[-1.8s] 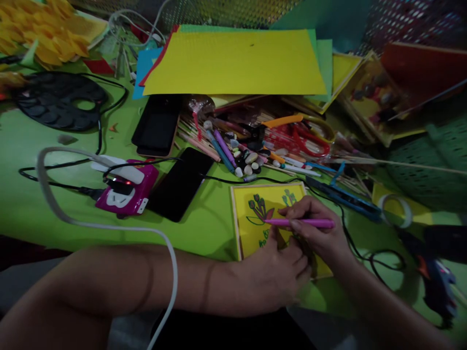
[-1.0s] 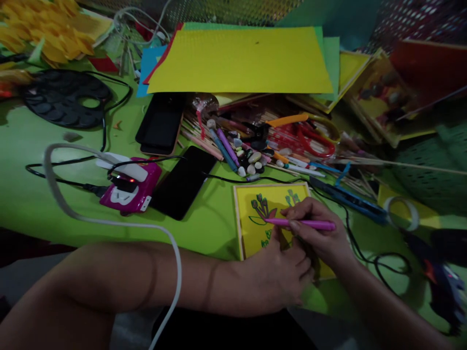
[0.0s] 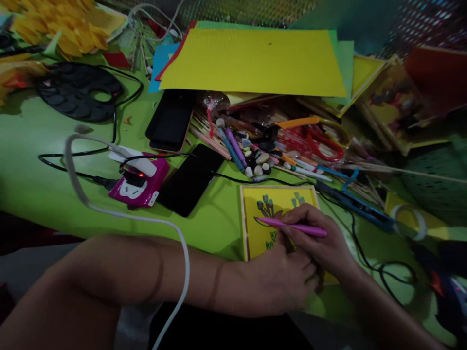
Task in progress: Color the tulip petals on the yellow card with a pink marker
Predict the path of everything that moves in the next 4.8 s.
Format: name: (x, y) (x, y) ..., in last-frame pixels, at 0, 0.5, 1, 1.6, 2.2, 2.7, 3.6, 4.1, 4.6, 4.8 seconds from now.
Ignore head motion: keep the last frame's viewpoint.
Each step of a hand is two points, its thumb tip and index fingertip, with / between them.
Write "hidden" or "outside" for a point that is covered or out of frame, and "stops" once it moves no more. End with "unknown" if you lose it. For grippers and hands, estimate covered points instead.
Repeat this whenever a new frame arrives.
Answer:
pink marker: (292, 227) (295, 227) (299, 228) (305, 228) (311, 231) (308, 230) (294, 228) (292, 228) (298, 229) (301, 229)
right hand: (282, 226)/(285, 224) (283, 224)/(289, 225) (287, 223)/(293, 226) (292, 223)/(297, 227) (295, 225)/(302, 230) (294, 224)/(301, 229) (282, 225)/(286, 225) (282, 225)/(285, 226) (287, 225)/(292, 229) (289, 225)/(295, 230)

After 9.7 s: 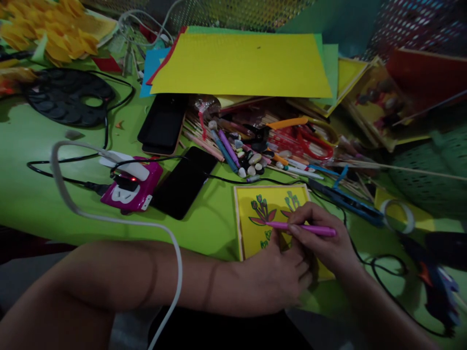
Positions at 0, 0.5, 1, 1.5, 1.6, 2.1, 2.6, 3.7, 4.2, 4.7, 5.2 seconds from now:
pink marker: (301, 228) (300, 228) (301, 229) (295, 229) (293, 229) (286, 228) (294, 229) (287, 228) (296, 229) (300, 229) (301, 230)
right hand: (288, 224)/(294, 229) (288, 223)/(293, 228) (288, 225)/(293, 229) (283, 226)/(288, 229) (281, 226)/(286, 228) (276, 226)/(279, 225) (282, 226)/(287, 230) (278, 226)/(283, 227) (285, 226)/(289, 230) (287, 224)/(292, 228) (289, 225)/(294, 230)

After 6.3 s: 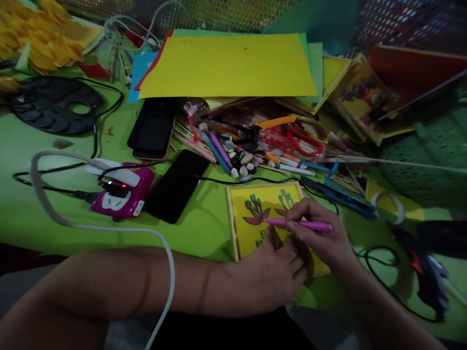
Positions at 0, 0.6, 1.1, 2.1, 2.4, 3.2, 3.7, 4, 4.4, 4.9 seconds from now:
pink marker: (298, 225) (342, 205) (363, 203) (339, 231) stops
left hand: (297, 279)/(307, 261) (318, 306)/(317, 258) (253, 184)/(248, 176) (245, 184)/(245, 174) stops
right hand: (285, 220)/(291, 225) (330, 202)/(330, 196) (351, 201)/(355, 196) (325, 224)/(328, 228) stops

